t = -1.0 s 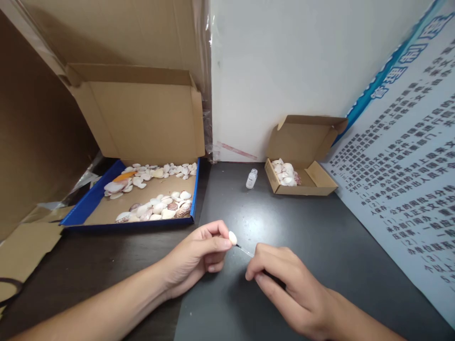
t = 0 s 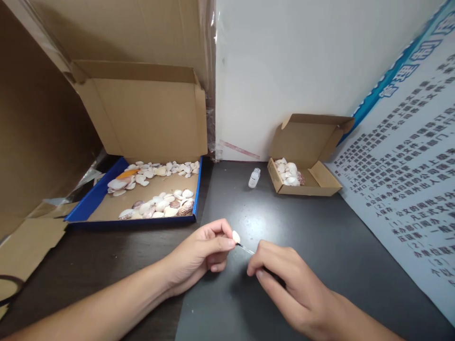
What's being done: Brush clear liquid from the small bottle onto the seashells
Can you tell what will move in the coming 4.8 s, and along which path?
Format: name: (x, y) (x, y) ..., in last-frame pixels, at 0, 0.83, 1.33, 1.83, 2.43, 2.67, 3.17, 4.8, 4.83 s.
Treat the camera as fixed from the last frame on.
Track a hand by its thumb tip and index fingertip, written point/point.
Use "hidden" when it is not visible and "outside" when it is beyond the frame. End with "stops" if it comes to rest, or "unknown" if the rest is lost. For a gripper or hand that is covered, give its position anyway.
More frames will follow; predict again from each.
small white seashell: (236, 237) (195, 231) hidden hidden hidden hidden hidden hidden hidden
small brush with black cap handle: (255, 255) (258, 248) (258, 245) (259, 241) (260, 234) (266, 224) (281, 160) (267, 167) (267, 167)
left hand: (240, 241)/(230, 243) (191, 233)/(190, 238) (167, 204)/(161, 210) unknown
right hand: (263, 273)/(255, 286) (260, 263)/(255, 277) (259, 256)/(255, 270) (260, 249)/(256, 263) (263, 246)/(258, 252) (269, 234)/(262, 233) (285, 147)/(284, 161) (267, 154)/(269, 168) (266, 154)/(269, 168)

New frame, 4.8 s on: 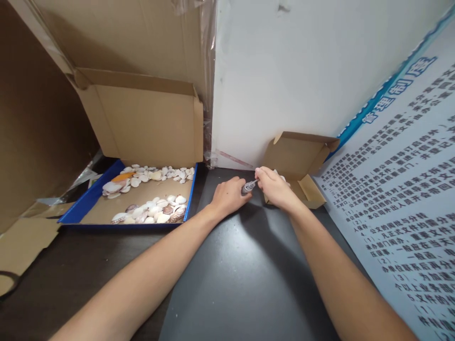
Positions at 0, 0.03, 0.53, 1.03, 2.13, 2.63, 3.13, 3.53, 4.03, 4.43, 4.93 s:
small white seashell: hidden hidden hidden hidden hidden (235, 213) (220, 231) (222, 232) (222, 233) stops
small brush with black cap handle: (257, 180) (256, 180) (251, 182) hidden (269, 170) (268, 193) (248, 228) (243, 230) (240, 234) stops
left hand: (248, 192)/(244, 193) (249, 192)/(244, 193) (250, 193)/(243, 196) (247, 193)/(244, 191) (247, 191)/(239, 191) (236, 214)/(235, 219) (230, 234)/(219, 237) (233, 238)/(221, 237) stops
right hand: (257, 167)/(259, 181) (257, 167)/(258, 181) (250, 178)/(252, 182) unknown

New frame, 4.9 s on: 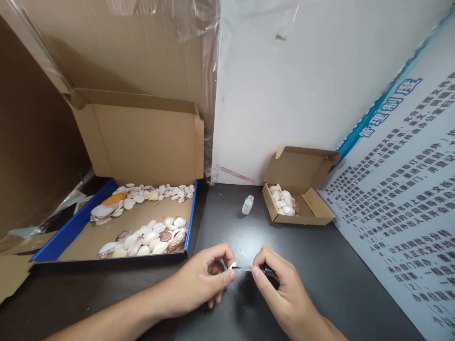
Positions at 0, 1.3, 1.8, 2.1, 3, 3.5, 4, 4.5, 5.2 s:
small brush with black cap handle: (252, 269) (257, 267) (254, 270) (255, 271) (260, 275) (259, 272) (259, 278) (258, 275) (254, 275)
left hand: (242, 274)/(231, 272) (242, 273)/(230, 273) (242, 274)/(231, 272) (242, 276)/(230, 272) (245, 279)/(231, 277) (244, 280)/(232, 278) (244, 281)/(231, 278) (243, 281)/(230, 279) (242, 285)/(231, 277)
right hand: (252, 265)/(257, 281) (258, 268)/(260, 280) (257, 271)/(259, 283) (256, 272)/(259, 283) (259, 273)/(263, 283) (260, 273)/(263, 281) (259, 278)/(264, 286) (258, 276)/(262, 284) (253, 277)/(256, 283)

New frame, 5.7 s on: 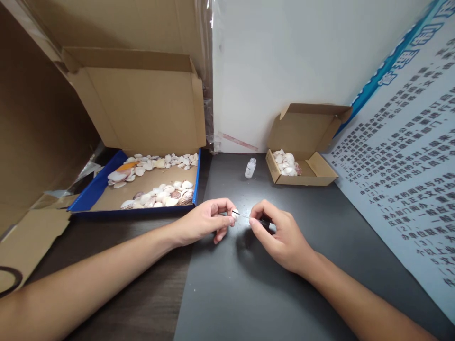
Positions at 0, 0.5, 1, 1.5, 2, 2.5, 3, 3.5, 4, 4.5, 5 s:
right hand: (252, 221)/(253, 226) (253, 220)/(256, 224) (253, 223)/(255, 226) (256, 217)/(260, 222) (256, 218)/(258, 222) (253, 219)/(256, 223) (253, 223)/(255, 227) (258, 216)/(260, 220) (253, 222)/(256, 226) (258, 215)/(261, 220) (255, 220)/(258, 225)

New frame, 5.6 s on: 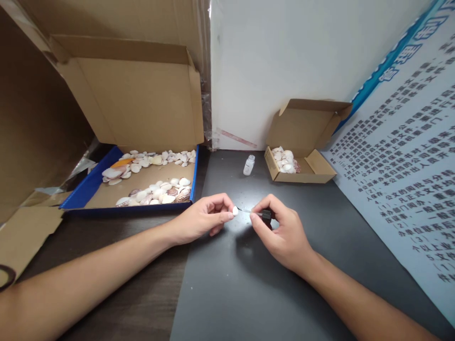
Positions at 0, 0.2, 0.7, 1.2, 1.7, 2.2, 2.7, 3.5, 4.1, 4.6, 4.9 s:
small white seashell: (235, 211) (235, 210) (234, 210) (234, 210) (234, 210) (235, 211) (233, 210) (233, 208) (232, 206) (233, 205) (230, 201)
left hand: (239, 214)/(232, 216) (239, 214)/(232, 216) (236, 213)/(232, 216) (235, 214)/(232, 216) (234, 214)/(231, 215) (236, 214)/(233, 216) (235, 213)/(231, 215) (236, 213)/(230, 212) (235, 210)/(230, 210) (235, 210)/(229, 210) (231, 204)/(226, 206)

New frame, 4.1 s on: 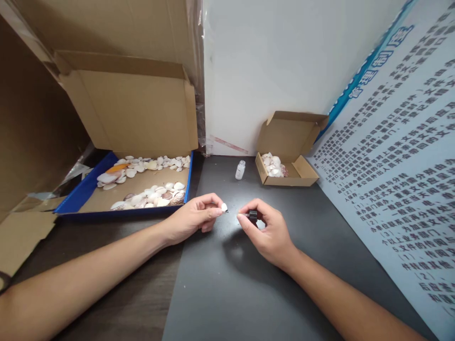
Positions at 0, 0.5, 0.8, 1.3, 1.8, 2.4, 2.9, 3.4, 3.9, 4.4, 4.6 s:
small white seashell: (224, 207) (224, 206) (222, 203) (222, 207) (217, 198) (218, 199) (219, 199) (220, 201) stops
small brush with black cap handle: (242, 215) (244, 211) (241, 213) (241, 212) (232, 209) stops
left hand: (226, 211)/(222, 211) (226, 211)/(221, 211) (222, 205)/(218, 208) (224, 207)/(219, 210) (220, 200)/(214, 203) (221, 201)/(214, 203) (221, 200)/(217, 203) (222, 199)/(218, 205) (222, 200)/(213, 206) (225, 204)/(215, 210) (224, 204)/(215, 210)
right hand: (240, 217)/(240, 218) (241, 213)/(243, 217) (238, 213)/(240, 218) (238, 210)/(240, 216) (230, 209)/(232, 216) (234, 209)/(235, 215) stops

